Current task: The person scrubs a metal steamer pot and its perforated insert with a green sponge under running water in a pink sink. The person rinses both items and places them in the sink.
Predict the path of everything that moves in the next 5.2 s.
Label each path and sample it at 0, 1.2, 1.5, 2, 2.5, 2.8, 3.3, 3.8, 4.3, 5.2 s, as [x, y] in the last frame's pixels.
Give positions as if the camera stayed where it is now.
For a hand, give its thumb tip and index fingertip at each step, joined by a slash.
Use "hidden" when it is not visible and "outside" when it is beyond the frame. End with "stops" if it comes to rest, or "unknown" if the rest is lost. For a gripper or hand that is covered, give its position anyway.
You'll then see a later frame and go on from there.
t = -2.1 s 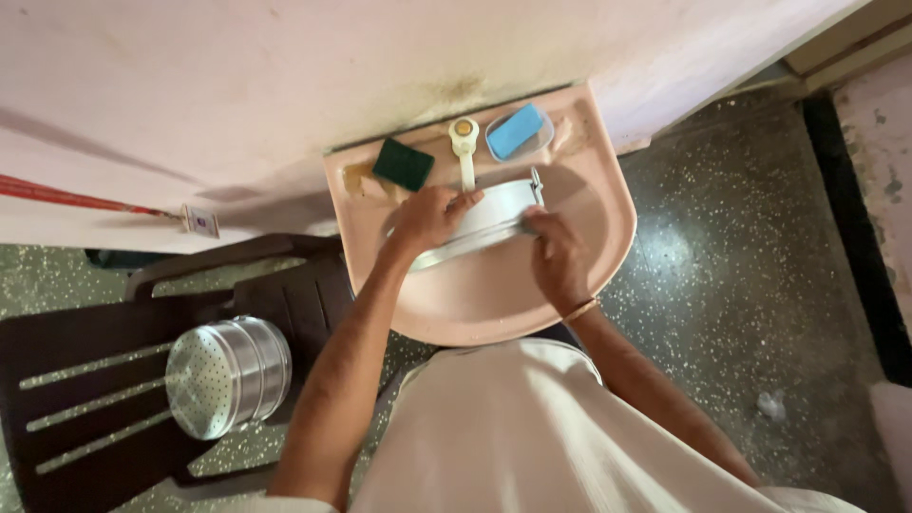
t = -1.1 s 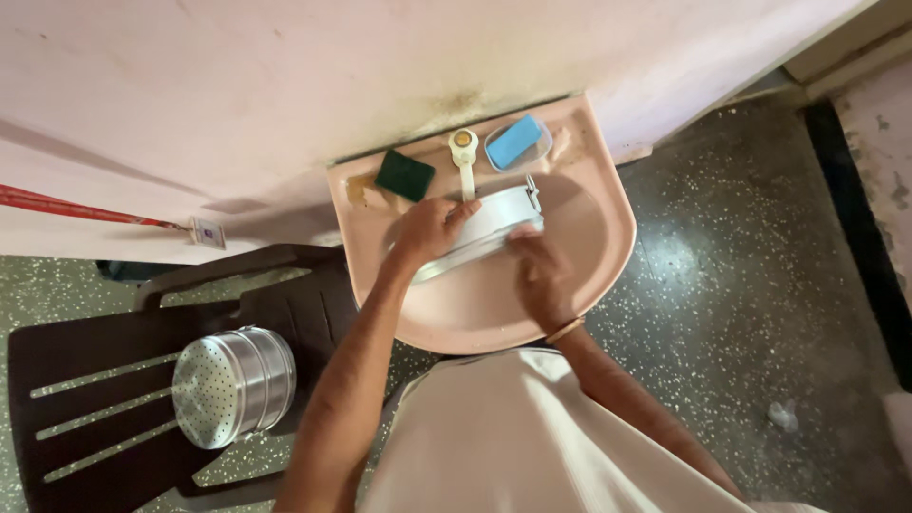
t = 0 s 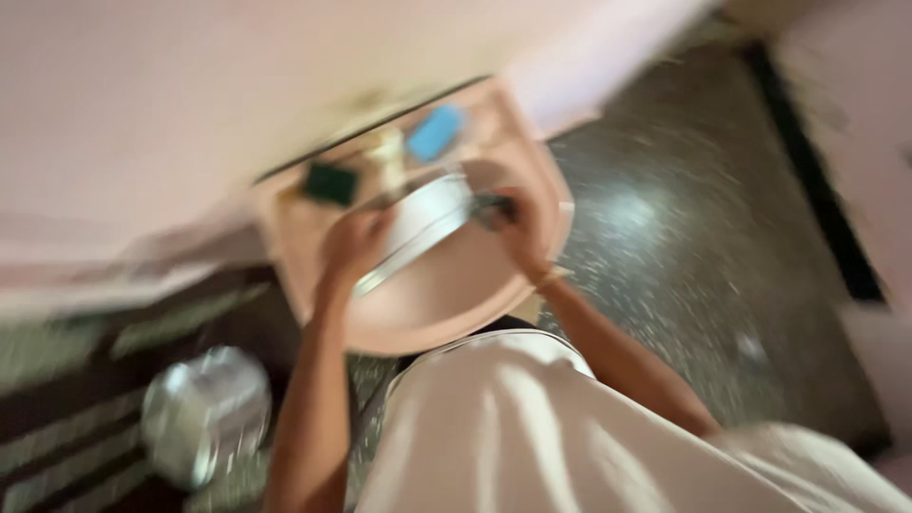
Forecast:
aluminium steamer pot with wire handles: [415, 225] [466, 224] [472, 218] [463, 217] stops
worn green scouring pad: [492, 211] [535, 209] [511, 218] [519, 215] [547, 222] [548, 224] [542, 214] [563, 206] [488, 224] [518, 205]
left hand: [393, 213]/[383, 228] [467, 202]/[445, 227] [479, 191]/[450, 217] [465, 194]/[439, 218] [464, 194]/[441, 218] [466, 194]/[442, 219] [467, 193]/[439, 218] [469, 195]/[444, 218] [467, 190]/[438, 218] [470, 191]/[447, 214]
right hand: [483, 214]/[483, 195] [539, 211]/[534, 200] [523, 228]/[506, 212] [528, 240]/[516, 222] [546, 232]/[558, 197] [550, 239]/[560, 195] [555, 227]/[550, 201] [560, 213]/[568, 203] [500, 247]/[496, 237] [531, 226]/[517, 196]

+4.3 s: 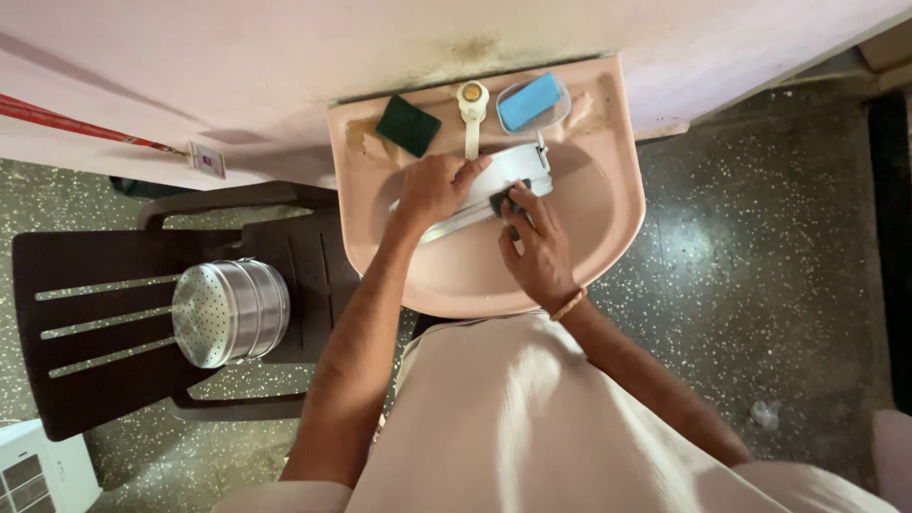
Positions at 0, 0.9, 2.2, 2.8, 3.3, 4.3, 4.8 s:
aluminium steamer pot with wire handles: [479, 191] [478, 192] [475, 185] [463, 207] [459, 207] [478, 201] [485, 191]
worn green scouring pad: [509, 201] [541, 183] [450, 217] [533, 208] [510, 209] [552, 197] [497, 203]
left hand: [488, 164]/[455, 191] [492, 165]/[465, 188] [491, 152]/[464, 175] [508, 163]/[475, 182] [536, 156]/[511, 159] [456, 184]/[432, 218] [475, 167]/[440, 201]
right hand: [519, 226]/[516, 215] [553, 206]/[541, 173] [472, 241]/[439, 223] [549, 232]/[530, 204] [523, 234]/[504, 209] [549, 196]/[541, 179] [524, 223]/[500, 212]

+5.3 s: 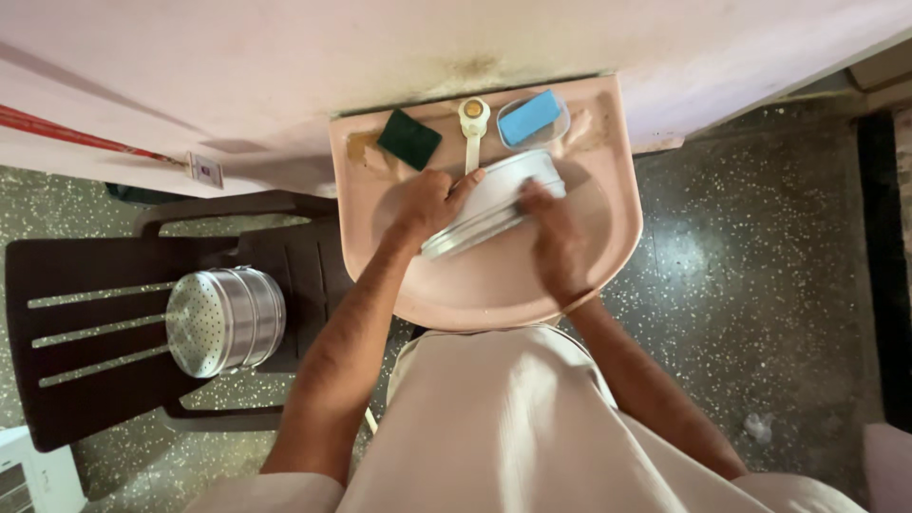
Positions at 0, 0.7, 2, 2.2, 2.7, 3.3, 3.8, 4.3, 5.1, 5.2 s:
worn green scouring pad: [527, 195] [484, 210] [489, 211] [443, 232] [497, 210] [541, 206] [542, 200] [522, 206] [529, 207] [547, 196]
left hand: [481, 174]/[442, 205] [479, 168]/[444, 199] [487, 165]/[459, 191] [485, 166]/[460, 196] [474, 185]/[436, 202] [470, 175]/[466, 190] [489, 158]/[467, 189] [507, 148]/[483, 178] stops
right hand: [543, 210]/[525, 193] [492, 226]/[473, 215] [504, 237]/[479, 212] [449, 248]/[433, 234] [505, 226]/[485, 205] [539, 218]/[536, 192] [544, 210]/[537, 197] [546, 221]/[531, 202] [551, 219]/[534, 201] [553, 218]/[531, 201]

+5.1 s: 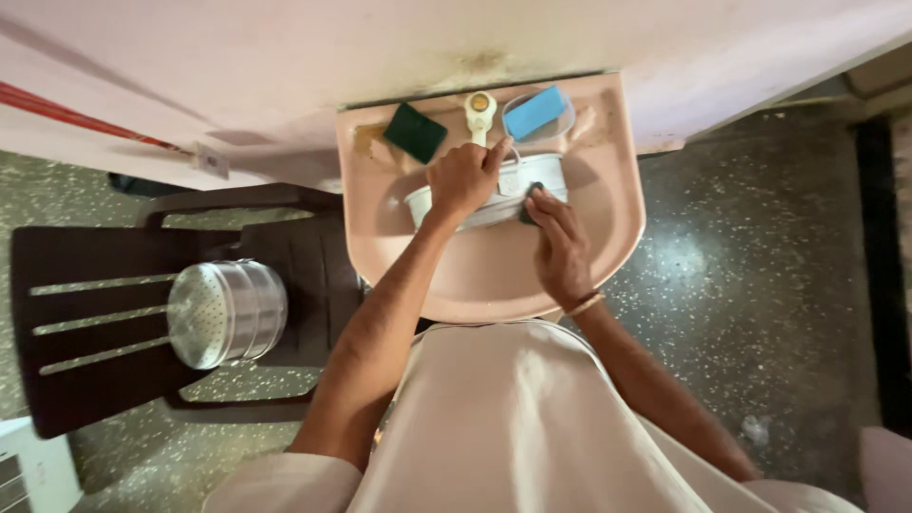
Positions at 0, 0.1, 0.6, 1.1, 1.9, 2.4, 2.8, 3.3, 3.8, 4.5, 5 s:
aluminium steamer pot with wire handles: [490, 194] [488, 192] [479, 193] [477, 191] [478, 189] [476, 185] [478, 183] [478, 186] [473, 188] [468, 195] [486, 181]
worn green scouring pad: [533, 204] [550, 193] [518, 201] [527, 196] [518, 201] [501, 199] [484, 216] [502, 204] [511, 202] [510, 200] [457, 209]
left hand: [511, 141]/[485, 174] [506, 143]/[481, 177] [490, 144]/[472, 175] [488, 143]/[469, 176] [486, 140]/[467, 177] [481, 131]/[464, 168] [482, 132]/[464, 171] [481, 134]/[460, 172] [478, 157]/[468, 167] [481, 164]/[464, 177] [496, 148]/[470, 168]
right hand: [554, 215]/[538, 198] [556, 215]/[534, 197] [521, 217]/[506, 203] [531, 211]/[517, 197] [527, 213]/[510, 202] [517, 215]/[501, 200] [516, 226]/[491, 212] [514, 218]/[493, 206] [515, 214]/[510, 194] [515, 217]/[508, 184] [484, 231]/[455, 205]

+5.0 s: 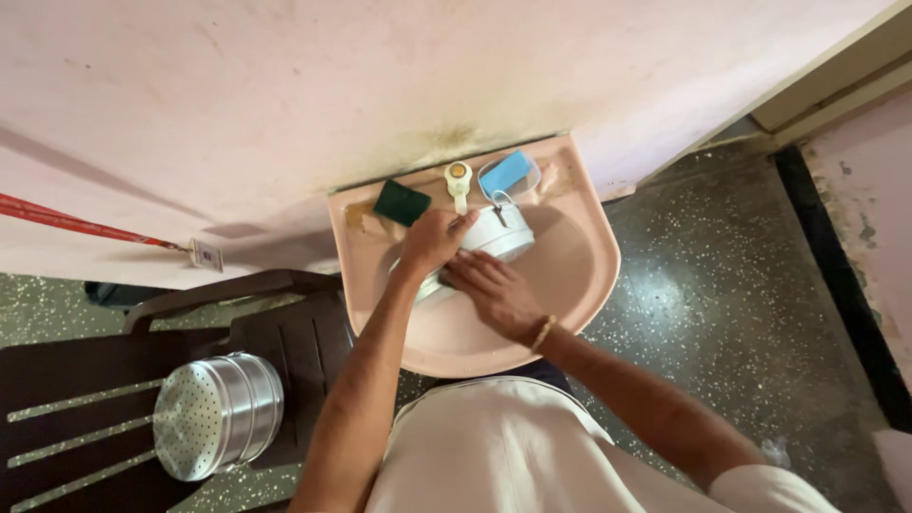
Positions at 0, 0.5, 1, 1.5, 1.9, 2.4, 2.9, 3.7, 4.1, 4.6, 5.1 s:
worn green scouring pad: [452, 272] [451, 273] [432, 276] [463, 267] [473, 254] [493, 244] [489, 237] [507, 237] [506, 240] [454, 263] [506, 228]
left hand: [479, 216]/[457, 236] [477, 216]/[459, 232] [485, 216]/[460, 232] [469, 218]/[461, 220] [426, 232]/[430, 244] [452, 220]/[430, 236] [461, 218]/[441, 239] [462, 219]/[440, 227] [465, 220]/[437, 242] [465, 215]/[450, 225] [453, 211]/[434, 236]
right hand: [478, 289]/[450, 268] [479, 288]/[450, 270] [450, 294]/[425, 276] [487, 275]/[453, 257] [492, 264]/[464, 246] [504, 245]/[488, 236] [504, 251]/[485, 227] [515, 247]/[502, 222] [513, 251]/[503, 223] [466, 281]/[447, 254] [516, 244]/[505, 218]

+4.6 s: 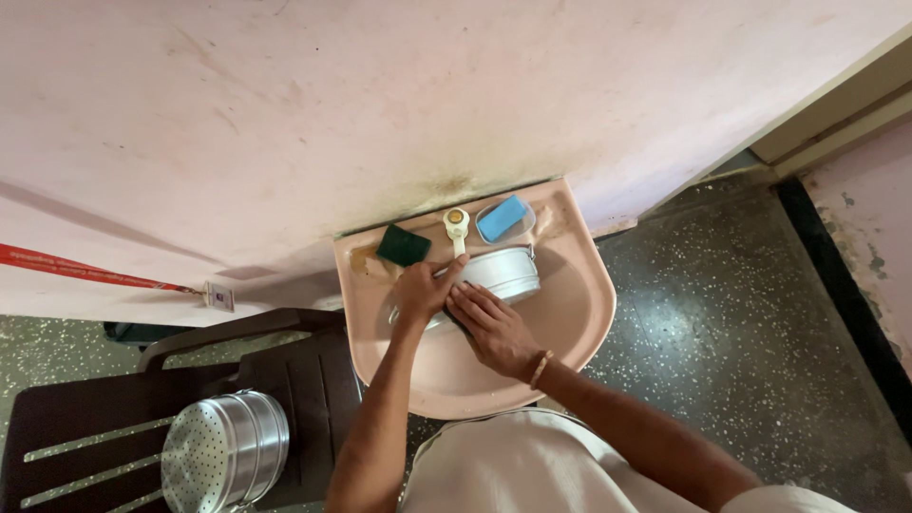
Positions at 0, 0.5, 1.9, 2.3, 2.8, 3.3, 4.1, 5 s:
aluminium steamer pot with wire handles: [473, 282] [463, 288] [466, 289] [461, 302] [470, 297] [465, 293] [472, 295] [473, 295]
worn green scouring pad: [457, 308] [507, 273] [514, 273] [516, 284] [524, 282] [513, 265] [448, 311] [510, 291]
left hand: [467, 260]/[454, 269] [456, 256]/[439, 280] [435, 273]/[416, 301] [445, 272]/[427, 300] [450, 271]/[435, 287] [443, 266]/[426, 291] [460, 271]/[440, 291] [456, 276]/[447, 281]
right hand: [469, 324]/[451, 299] [516, 288]/[505, 264] [516, 286]/[509, 266] [518, 290]/[512, 274] [532, 293]/[523, 275] [518, 276]/[511, 262] [461, 328]/[442, 312] [509, 301]/[498, 287]

